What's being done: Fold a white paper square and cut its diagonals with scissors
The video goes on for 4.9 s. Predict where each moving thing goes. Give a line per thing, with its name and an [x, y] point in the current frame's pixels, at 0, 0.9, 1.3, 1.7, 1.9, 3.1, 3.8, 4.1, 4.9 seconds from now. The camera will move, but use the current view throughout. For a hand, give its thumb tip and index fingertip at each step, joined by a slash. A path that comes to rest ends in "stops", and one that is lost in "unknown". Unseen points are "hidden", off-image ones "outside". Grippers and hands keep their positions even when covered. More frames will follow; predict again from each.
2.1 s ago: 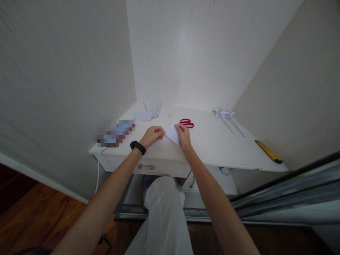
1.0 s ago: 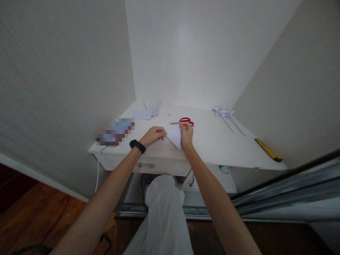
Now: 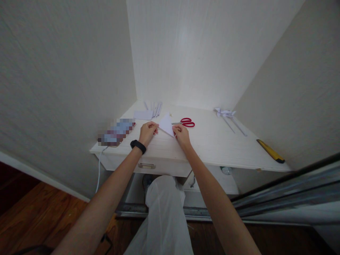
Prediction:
folded white paper triangle: [167, 125] [169, 124] [169, 125] [168, 126] [168, 126] [165, 130] [164, 134] stops
left hand: [159, 125]/[158, 127] [164, 127]/[162, 129] [165, 128]/[162, 129] [164, 128]/[162, 129] [164, 128]/[162, 129] [168, 131]/[167, 130] stops
right hand: [173, 127]/[173, 129] [174, 126]/[175, 128] [174, 126]/[174, 129] [173, 127]/[173, 129] [173, 127]/[173, 129] [170, 129]/[170, 130] [168, 132]/[169, 133] stops

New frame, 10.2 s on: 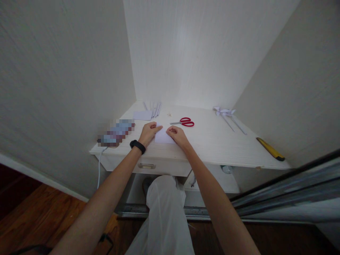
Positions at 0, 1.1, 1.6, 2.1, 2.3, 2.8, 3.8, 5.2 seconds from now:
left hand: [164, 127]/[157, 130] [163, 126]/[156, 129] [163, 125]/[158, 127] [162, 125]/[158, 126] [162, 125]/[158, 126] [160, 124]/[157, 124] [158, 122]/[156, 122] [157, 124]/[155, 123]

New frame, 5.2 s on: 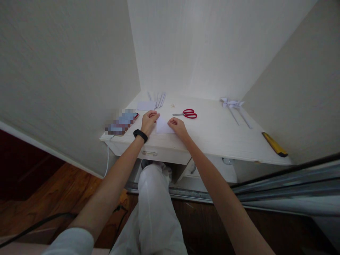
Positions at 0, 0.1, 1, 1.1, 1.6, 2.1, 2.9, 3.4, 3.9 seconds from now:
left hand: [160, 115]/[157, 115] [161, 115]/[158, 115] [168, 121]/[166, 121] [168, 121]/[166, 120] stops

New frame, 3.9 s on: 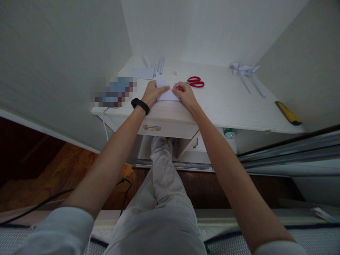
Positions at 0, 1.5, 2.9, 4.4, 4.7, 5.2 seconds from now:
folded white paper triangle: [166, 91] [165, 90] [162, 88] [160, 86] stops
left hand: [170, 89]/[166, 86] [169, 87]/[164, 85] [167, 84]/[162, 84] [165, 80]/[160, 82] stops

